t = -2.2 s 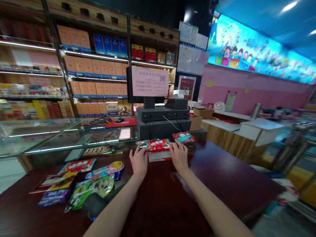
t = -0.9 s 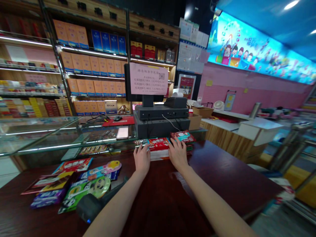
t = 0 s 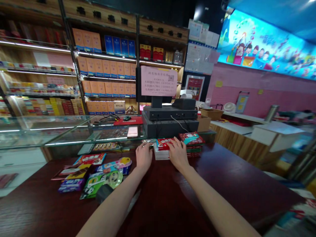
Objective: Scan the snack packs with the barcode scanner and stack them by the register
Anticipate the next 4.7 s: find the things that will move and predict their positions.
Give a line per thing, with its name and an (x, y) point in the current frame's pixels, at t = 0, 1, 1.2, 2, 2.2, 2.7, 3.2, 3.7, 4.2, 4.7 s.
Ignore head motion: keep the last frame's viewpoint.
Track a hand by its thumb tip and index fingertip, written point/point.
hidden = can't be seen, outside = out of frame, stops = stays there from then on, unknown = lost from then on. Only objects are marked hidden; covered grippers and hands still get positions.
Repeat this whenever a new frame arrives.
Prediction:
red snack pack: (91, 159) (91, 159) (91, 159) (91, 159) (91, 159) (91, 160) (91, 158) (95, 157) (112, 153) (121, 150)
left hand: (150, 150)/(153, 145) (111, 153)/(115, 150) (105, 155)/(108, 152) (81, 159)/(83, 158) (81, 157)/(81, 161) (78, 157)/(78, 162) (78, 156)/(80, 160) (78, 155)/(82, 157) (94, 155)/(99, 153) (104, 161)/(106, 152)
right hand: (171, 149)/(167, 144) (137, 154)/(133, 151) (131, 155)/(126, 153) (111, 160)/(107, 159) (107, 161)/(104, 161) (101, 161)/(99, 159) (103, 158)/(100, 154) (107, 159)/(104, 153) (128, 159)/(123, 152) (138, 160)/(135, 149)

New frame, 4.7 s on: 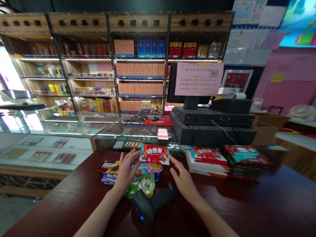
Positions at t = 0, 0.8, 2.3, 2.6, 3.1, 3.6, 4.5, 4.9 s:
red snack pack: (155, 154) (156, 156) (159, 164) (159, 165) (158, 166) (157, 166) (141, 156) (141, 156)
left hand: (138, 162)/(140, 154) (139, 166)/(143, 162) (145, 170)/(144, 154) (146, 171)/(144, 153) (145, 170)/(144, 152) (143, 170)/(146, 153) (132, 163)/(131, 146) (132, 162)/(131, 146)
right hand: (172, 169)/(169, 155) (175, 168)/(170, 162) (178, 164)/(175, 158) (178, 163)/(175, 159) (177, 164)/(174, 159) (176, 165)/(173, 159) (160, 219)/(152, 192) (160, 211)/(150, 195)

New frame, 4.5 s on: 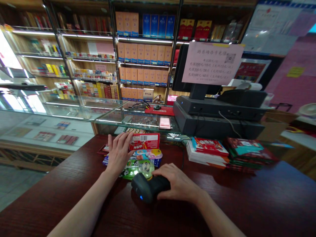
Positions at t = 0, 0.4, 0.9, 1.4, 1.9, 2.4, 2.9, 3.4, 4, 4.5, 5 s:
red snack pack: (144, 141) (143, 141) (142, 140) (140, 140) (140, 140) (141, 140) (144, 141) (151, 147) (153, 148) (154, 149) (155, 146)
black barcode scanner: (150, 187) (149, 187) (154, 170) (157, 163) (152, 174) (149, 186) stops
left hand: (132, 148)/(133, 132) (132, 147)/(133, 132) (131, 147)/(130, 131) (131, 147)/(130, 131) (130, 147)/(130, 132) (131, 147)/(130, 131) (132, 148)/(133, 132) (138, 151)/(140, 136) (140, 152)/(142, 136) stops
right hand: (158, 199)/(152, 176) (158, 193)/(149, 178) (159, 180)/(156, 162) (161, 173)/(159, 159) (158, 184)/(155, 167) (157, 194)/(151, 177) (156, 195)/(151, 176) (169, 160)/(169, 145) stops

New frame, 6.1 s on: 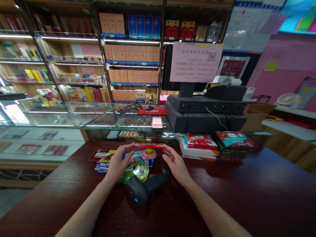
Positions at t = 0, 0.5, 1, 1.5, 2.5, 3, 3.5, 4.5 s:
red snack pack: (149, 145) (150, 146) (151, 145) (154, 142) (192, 140) (198, 141) stops
left hand: (133, 152)/(134, 145) (135, 154)/(133, 154) (135, 156)/(141, 149) (134, 157)/(143, 154) (176, 144)/(180, 147) (183, 144)/(186, 145) (186, 143)/(190, 144) (186, 144)/(194, 141)
right hand: (163, 155)/(163, 145) (165, 155)/(164, 151) (167, 154)/(165, 155) (172, 152)/(166, 148) (211, 152)/(206, 150) (217, 151)/(211, 148) (216, 151)/(213, 144) (216, 151)/(215, 142)

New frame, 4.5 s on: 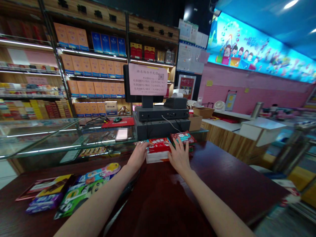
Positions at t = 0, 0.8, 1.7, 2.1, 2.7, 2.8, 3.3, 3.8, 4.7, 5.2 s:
pink and blue rounded candy pack: (100, 173) (100, 173) (100, 173) (100, 173) (100, 173) (100, 173) (100, 173) (94, 173) (95, 170) (95, 164)
left hand: (145, 151)/(152, 147) (146, 151)/(152, 146) (128, 152)/(134, 151) (114, 155)/(121, 154) (94, 163)/(101, 162) (92, 164)/(99, 163) (92, 171)/(94, 169) (95, 178)/(93, 168) (91, 179)/(93, 165) (90, 178)/(91, 160)
right hand: (170, 151)/(169, 144) (170, 152)/(169, 144) (155, 155)/(152, 147) (142, 159)/(139, 151) (126, 167)/(123, 160) (124, 168)/(120, 161) (117, 170)/(116, 164) (112, 172)/(114, 165) (114, 169)/(114, 165) (118, 164)/(118, 156)

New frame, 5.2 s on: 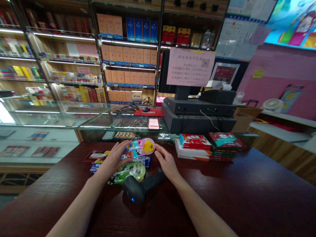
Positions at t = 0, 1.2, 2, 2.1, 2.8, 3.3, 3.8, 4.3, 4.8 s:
black barcode scanner: (142, 187) (142, 187) (142, 187) (142, 187) (142, 187) (142, 187) (141, 188) (140, 187) (142, 167)
pink and blue rounded candy pack: (139, 148) (144, 150) (146, 150) (145, 150) (144, 148) (139, 146) (129, 143) (127, 143) (126, 142)
left hand: (131, 158)/(132, 143) (132, 158)/(132, 141) (133, 154)/(134, 148) (132, 153)/(134, 149) (133, 156)/(132, 137) (130, 153)/(130, 137) (122, 150)/(123, 135) (121, 150)/(122, 134) (120, 149)/(120, 135)
right hand: (156, 152)/(154, 144) (157, 155)/(157, 140) (160, 151)/(158, 144) (160, 150)/(157, 146) (159, 149)/(157, 154) (160, 150)/(159, 145) (149, 195)/(139, 167) (148, 195)/(137, 173) (147, 178)/(143, 161)

